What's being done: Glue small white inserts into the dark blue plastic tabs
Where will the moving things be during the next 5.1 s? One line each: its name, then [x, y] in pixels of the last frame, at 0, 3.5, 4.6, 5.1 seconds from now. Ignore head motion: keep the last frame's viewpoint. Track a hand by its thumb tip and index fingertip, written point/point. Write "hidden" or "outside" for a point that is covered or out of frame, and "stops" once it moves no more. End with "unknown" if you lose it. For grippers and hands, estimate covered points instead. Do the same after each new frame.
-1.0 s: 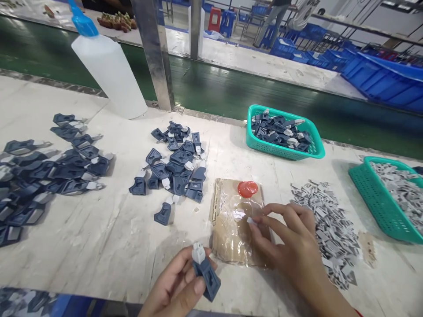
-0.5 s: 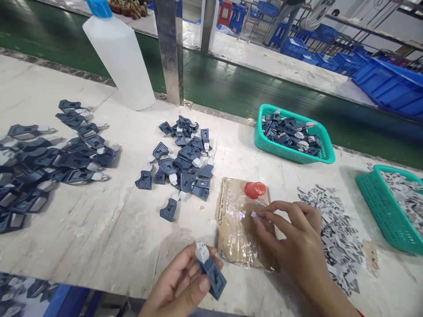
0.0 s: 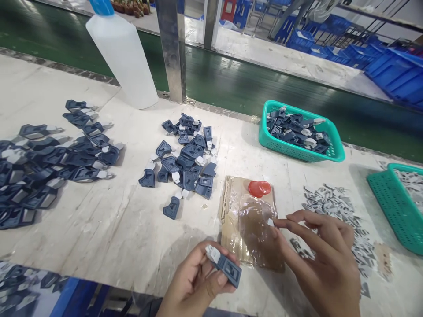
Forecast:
small white insert: hidden [293, 248] [259, 214] [258, 213]
right hand: [276, 226]/[276, 222] [310, 290]/[294, 257] [266, 215]/[265, 214] [264, 215]/[264, 213]

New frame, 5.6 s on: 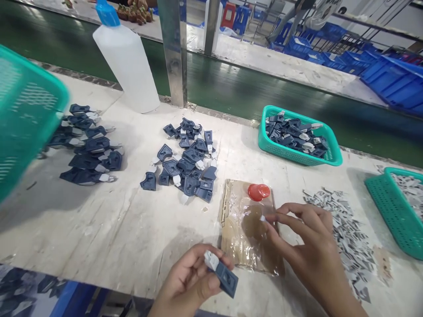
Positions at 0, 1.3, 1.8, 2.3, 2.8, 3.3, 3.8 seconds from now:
small white insert: [262, 218] [255, 212] [260, 212] [268, 210] [250, 211] [255, 216] [269, 216]
right hand: [270, 225]/[270, 221] [263, 214]/[262, 212] [265, 215]/[265, 213] [272, 212]/[272, 210] [255, 211]/[255, 211] [261, 218]/[261, 217] [274, 220]/[273, 216]

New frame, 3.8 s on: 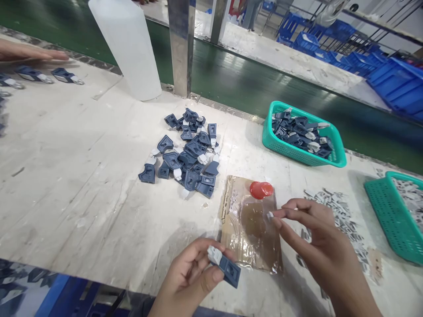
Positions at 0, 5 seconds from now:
dark blue plastic tab with white tip: [226, 267] [15, 135]
right hand: [276, 219]/[275, 215] [262, 219]/[257, 220]

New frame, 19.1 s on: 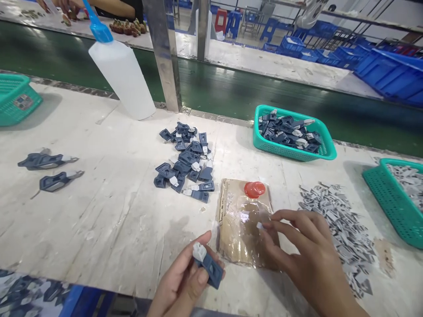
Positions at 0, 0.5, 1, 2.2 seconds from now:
small white insert: [260, 225] [253, 215] [267, 219] [231, 266]
right hand: [267, 229]/[267, 228] [257, 219]/[258, 220] [270, 222]/[271, 219] [239, 268]/[237, 264]

